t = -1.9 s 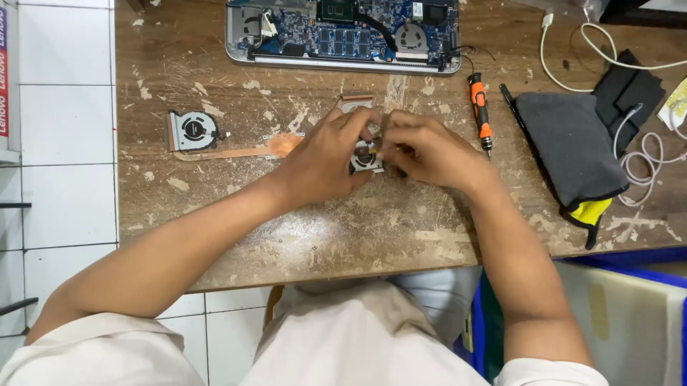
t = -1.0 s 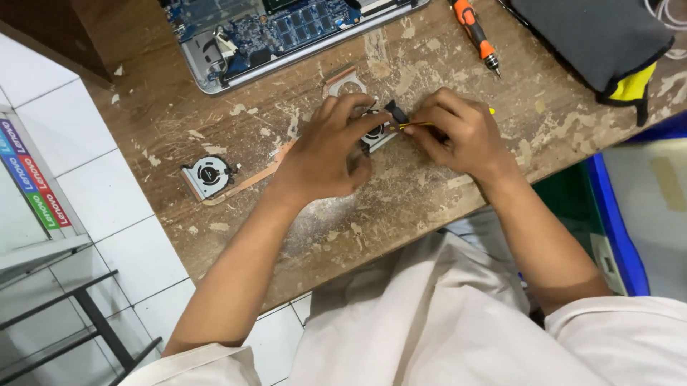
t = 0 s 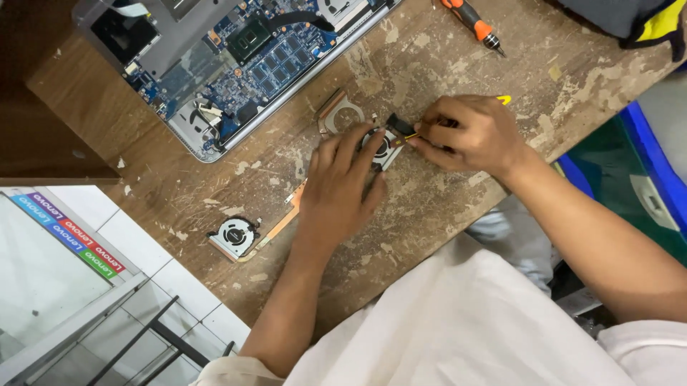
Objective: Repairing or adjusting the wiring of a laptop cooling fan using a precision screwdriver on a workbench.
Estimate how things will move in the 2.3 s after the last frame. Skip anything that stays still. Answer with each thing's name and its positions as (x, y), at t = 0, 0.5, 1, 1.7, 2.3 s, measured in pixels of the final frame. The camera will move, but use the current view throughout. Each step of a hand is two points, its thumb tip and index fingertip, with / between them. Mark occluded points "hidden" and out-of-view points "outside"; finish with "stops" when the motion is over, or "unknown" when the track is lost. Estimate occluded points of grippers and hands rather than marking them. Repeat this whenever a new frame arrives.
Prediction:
yellow and red toothbrush: (435, 128) (444, 133) (447, 133) (435, 141) (423, 147)
left hand: (380, 177)/(383, 133) (385, 174)/(383, 134) (387, 170)/(376, 126) (389, 164)/(383, 121) (394, 164)/(383, 154)
right hand: (414, 138)/(425, 137) (413, 141)/(426, 138) (410, 139)/(429, 138) (409, 144)/(430, 148) (403, 149)/(418, 154)

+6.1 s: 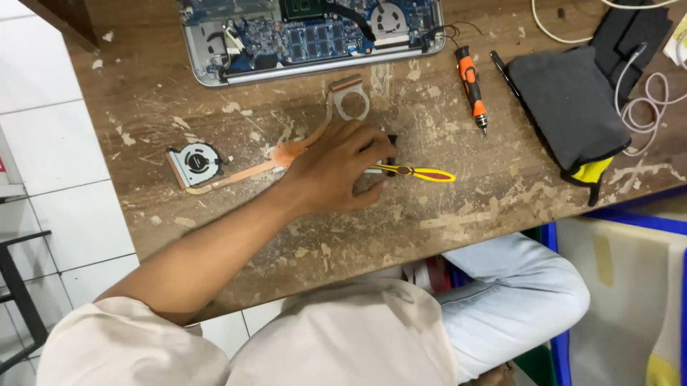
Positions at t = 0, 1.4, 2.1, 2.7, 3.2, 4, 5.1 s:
small silver laptop cooling fan: (376, 163) (379, 164) (403, 167) stops
yellow and red toothbrush: (410, 172) (410, 172) (427, 172) (433, 179) (440, 169) (436, 178) (436, 189)
left hand: (383, 180)/(392, 155) (374, 181)/(401, 145) (392, 191)/(420, 152) (402, 192)/(411, 151) stops
right hand: (546, 365)/(521, 338) (570, 330)/(570, 343) (428, 174)/(421, 170) (439, 185)/(434, 176) (448, 175)/(441, 172) (446, 182)/(442, 185) (445, 190)/(439, 190)

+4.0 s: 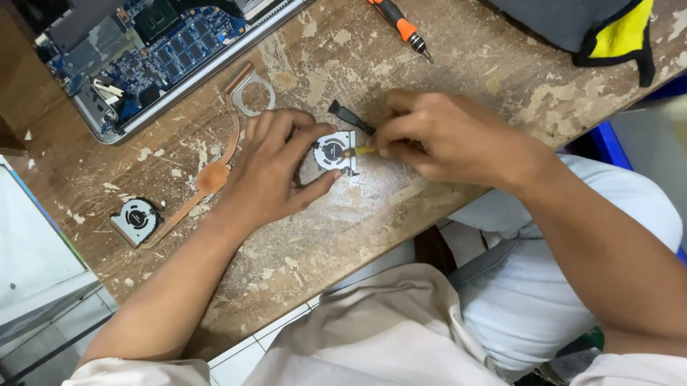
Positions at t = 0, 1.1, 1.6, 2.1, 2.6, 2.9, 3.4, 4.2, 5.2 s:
yellow and red toothbrush: (380, 147) (385, 159) (387, 131) (380, 131) (370, 135) (373, 139) (372, 131) (378, 154) (366, 165)
right hand: (387, 149)/(385, 154) (389, 159)/(383, 161) (392, 134)/(387, 137) (384, 133)/(379, 133) (378, 140)/(371, 139) (377, 143)/(372, 142) (379, 138)/(373, 139) (381, 161)/(375, 161) (373, 168)/(365, 165)

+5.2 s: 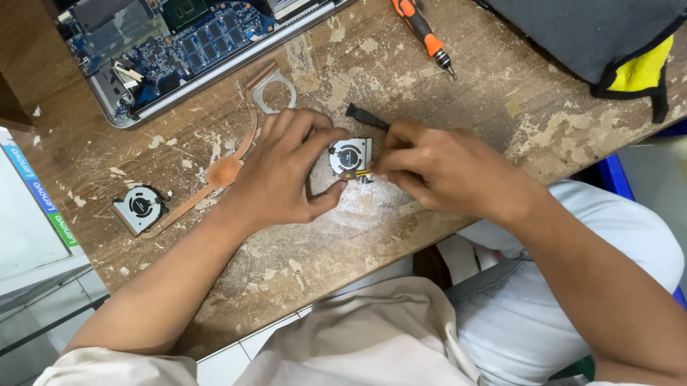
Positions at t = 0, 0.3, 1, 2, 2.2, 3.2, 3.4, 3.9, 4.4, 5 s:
yellow and red toothbrush: (382, 172) (368, 165) (376, 163) (373, 146) (372, 147) (392, 145) (391, 140) (393, 141) (395, 139) (398, 139)
right hand: (389, 175)/(381, 171) (375, 171)/(364, 164) (380, 174)/(380, 168) (382, 155)/(370, 149) (374, 154)/(364, 148) (399, 155)/(391, 147) (402, 148)/(392, 143) stops

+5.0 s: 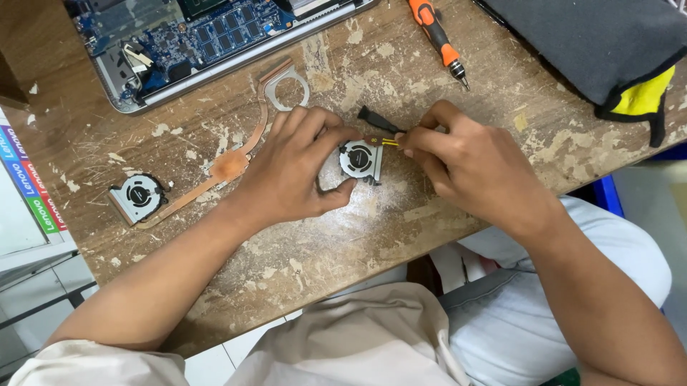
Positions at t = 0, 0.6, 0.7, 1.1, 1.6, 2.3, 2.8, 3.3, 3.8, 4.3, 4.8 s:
yellow and red toothbrush: (409, 144) (415, 131) (412, 143) (409, 164) (408, 163) (410, 145) (409, 174) (404, 187) (411, 169) (409, 165) (389, 169)
right hand: (414, 151)/(407, 147) (422, 140)/(414, 137) (416, 147)/(412, 146) (416, 167)/(411, 168) (414, 168)/(410, 165) (413, 153)/(410, 150) (416, 178)/(409, 177) (412, 190)/(407, 193) (421, 172)/(419, 168) (418, 169)/(411, 165) (398, 174)/(390, 171)

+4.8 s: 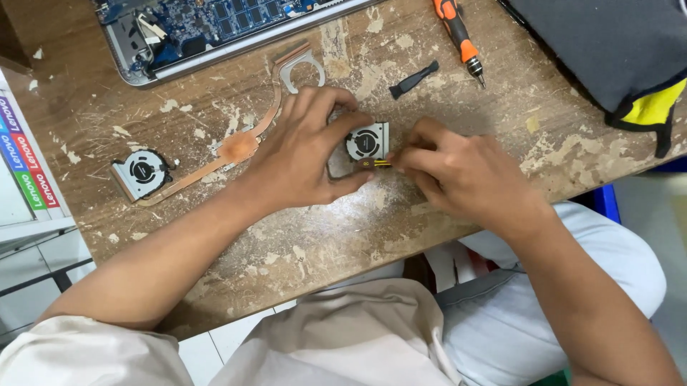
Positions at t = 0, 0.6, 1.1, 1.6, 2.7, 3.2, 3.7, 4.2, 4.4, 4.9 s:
yellow and red toothbrush: (401, 163) (379, 151) (378, 147) (408, 148) (400, 127) (411, 137) (413, 129) (416, 136) (414, 156) (418, 146)
right hand: (410, 169)/(402, 165) (380, 154)/(368, 149) (379, 153)/(369, 143) (419, 153)/(409, 149) (405, 133)/(397, 131) (415, 144)/(408, 142) (411, 135)/(410, 131) (415, 142)/(413, 142) (420, 160)/(413, 160) (422, 151)/(420, 153)

